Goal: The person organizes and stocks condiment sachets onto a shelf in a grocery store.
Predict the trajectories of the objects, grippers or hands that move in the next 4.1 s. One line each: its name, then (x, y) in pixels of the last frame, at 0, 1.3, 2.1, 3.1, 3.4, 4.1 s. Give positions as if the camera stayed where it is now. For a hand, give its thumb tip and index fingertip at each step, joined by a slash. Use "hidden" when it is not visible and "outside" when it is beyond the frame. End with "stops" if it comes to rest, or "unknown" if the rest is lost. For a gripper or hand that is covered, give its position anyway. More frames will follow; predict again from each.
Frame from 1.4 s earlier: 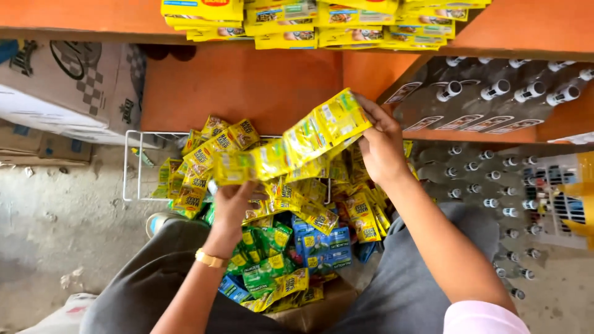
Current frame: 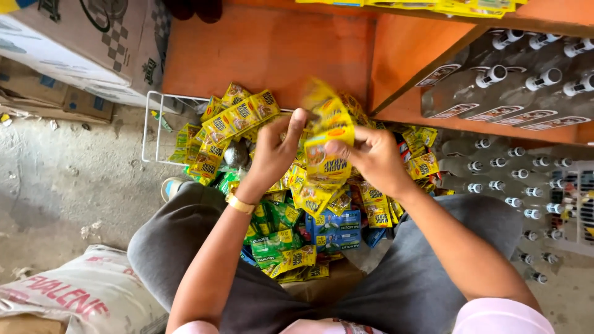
yellow Magic Sarap sachet strip: (329, 148) (339, 105) (242, 109) (285, 138) (280, 131) (317, 147)
left hand: (306, 119)/(309, 115) (319, 137)/(320, 126) (185, 83)/(186, 82) (270, 120)/(268, 111) (267, 121)/(268, 117) (283, 125)/(276, 112)
right hand: (329, 149)/(323, 145) (340, 105)/(336, 101) (304, 146)/(294, 141) (306, 154)/(308, 147) (309, 146)/(312, 111) (329, 124)/(325, 113)

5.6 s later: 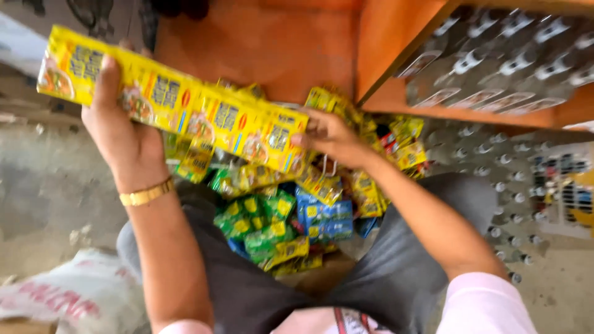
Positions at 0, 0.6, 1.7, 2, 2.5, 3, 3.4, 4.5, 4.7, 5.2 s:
yellow Magic Sarap sachet strip: (176, 102) (298, 126) (309, 157) (273, 131) (255, 120) (199, 121) (194, 127) (206, 126) (182, 159) hidden
left hand: (103, 62)/(105, 45) (258, 136)/(241, 83) (312, 191)/(300, 124) (290, 165)/(288, 113) (256, 111)/(260, 98) (134, 84)/(149, 68) (129, 86)/(138, 65) (254, 104)/(238, 78) (258, 96)/(239, 50) (266, 70)/(263, 41)
right hand: (293, 139)/(284, 117) (306, 122)/(304, 107) (303, 127)/(305, 116) (296, 132)/(288, 117) (277, 148)/(271, 136) (273, 175)/(267, 158) (276, 173)/(272, 151) (255, 110)/(254, 91) (263, 79)/(265, 57) outside

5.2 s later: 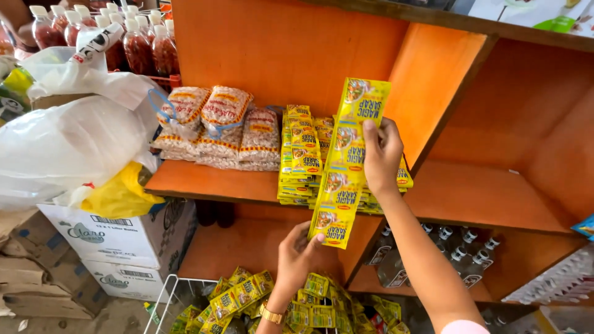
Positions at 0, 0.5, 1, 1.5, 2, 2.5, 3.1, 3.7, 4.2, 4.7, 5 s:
yellow Magic Sarap sachet strip: (348, 162) (341, 117) (329, 142) (324, 156) (325, 152) (328, 153) (328, 153) hidden hidden hidden hidden
left hand: (323, 234)/(318, 221) (332, 173)/(315, 160) (325, 167)/(312, 169) (298, 156)/(280, 138) (303, 157)/(286, 137) (321, 151)/(309, 129) (336, 162)/(334, 143) (322, 284)/(322, 279) outside outside/(277, 323) (303, 324)/(297, 289)
right hand: (370, 122)/(368, 122) (351, 73)/(352, 86) (333, 106)/(340, 113) (303, 122)/(311, 120) (307, 130)/(311, 122) (323, 126)/(323, 121) (345, 153)/(345, 142) (335, 289)/(333, 284) outside outside/(337, 331) (337, 310)/(335, 304)

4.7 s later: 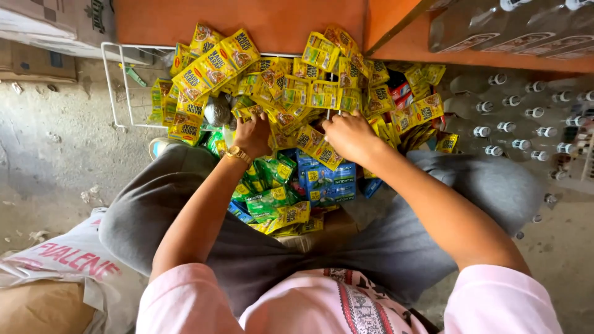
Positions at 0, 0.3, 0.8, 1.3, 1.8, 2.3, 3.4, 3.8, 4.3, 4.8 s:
yellow Magic Sarap sachet strip: (290, 104) (291, 102) (297, 78) (312, 69) (321, 71) (303, 81) (291, 62) (313, 60) (352, 31) (347, 51)
left hand: (268, 151)/(261, 118) (276, 138)/(267, 89) (292, 109)/(273, 66) (284, 73)/(288, 53) (301, 98)/(302, 92) (288, 82)/(291, 75) (274, 45)/(271, 42) (300, 76)/(289, 48) (309, 104)/(302, 87) (290, 113)/(289, 105)
right hand: (329, 137)/(331, 129) (329, 112)/(328, 103) (325, 89)/(323, 75) (304, 99)/(300, 89) (332, 63)/(324, 60) (327, 83)/(322, 59) (313, 84)/(310, 58) (330, 52)/(325, 39) outside outside

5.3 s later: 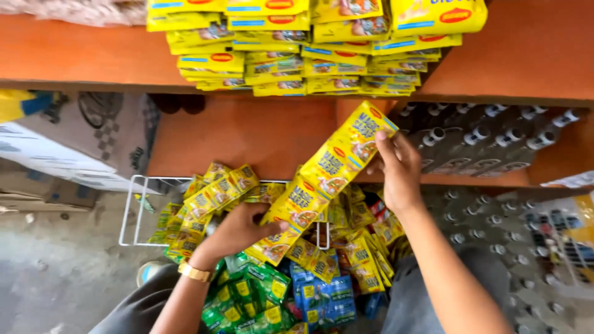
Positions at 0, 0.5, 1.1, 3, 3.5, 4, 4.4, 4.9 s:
yellow Magic Sarap sachet strip: (325, 176) (321, 172) (299, 197) (363, 162) (261, 143) (223, 181) (253, 201) (272, 180)
left hand: (284, 225)/(276, 220) (279, 213)/(268, 211) (280, 205)/(273, 191) (305, 234)/(307, 215) (241, 158)/(231, 144) (208, 173)/(206, 151) (228, 193)/(231, 171) (232, 172)/(248, 151)
right hand: (381, 137)/(374, 134) (374, 139)/(363, 135) (313, 193)/(308, 181) (462, 125)/(454, 113) unknown

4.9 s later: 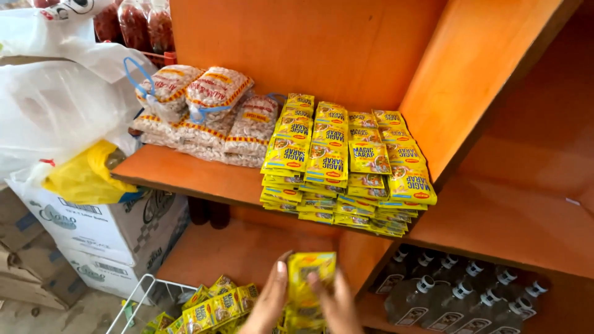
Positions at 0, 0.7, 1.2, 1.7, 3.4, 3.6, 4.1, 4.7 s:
yellow Magic Sarap sachet strip: (311, 283) (361, 272) (388, 275) (383, 282) (374, 250) (388, 195) (382, 129) (371, 157)
left hand: (282, 271)/(293, 258) (336, 331)/(332, 311) (305, 333)/(307, 313) (287, 308)/(298, 287) unknown
right hand: (314, 276)/(315, 263) (374, 258)/(376, 244) (431, 247)/(431, 236) (425, 254)/(414, 242) (396, 223)/(399, 210) (416, 138)/(418, 136) (383, 75)/(407, 60) (354, 121)/(359, 115)

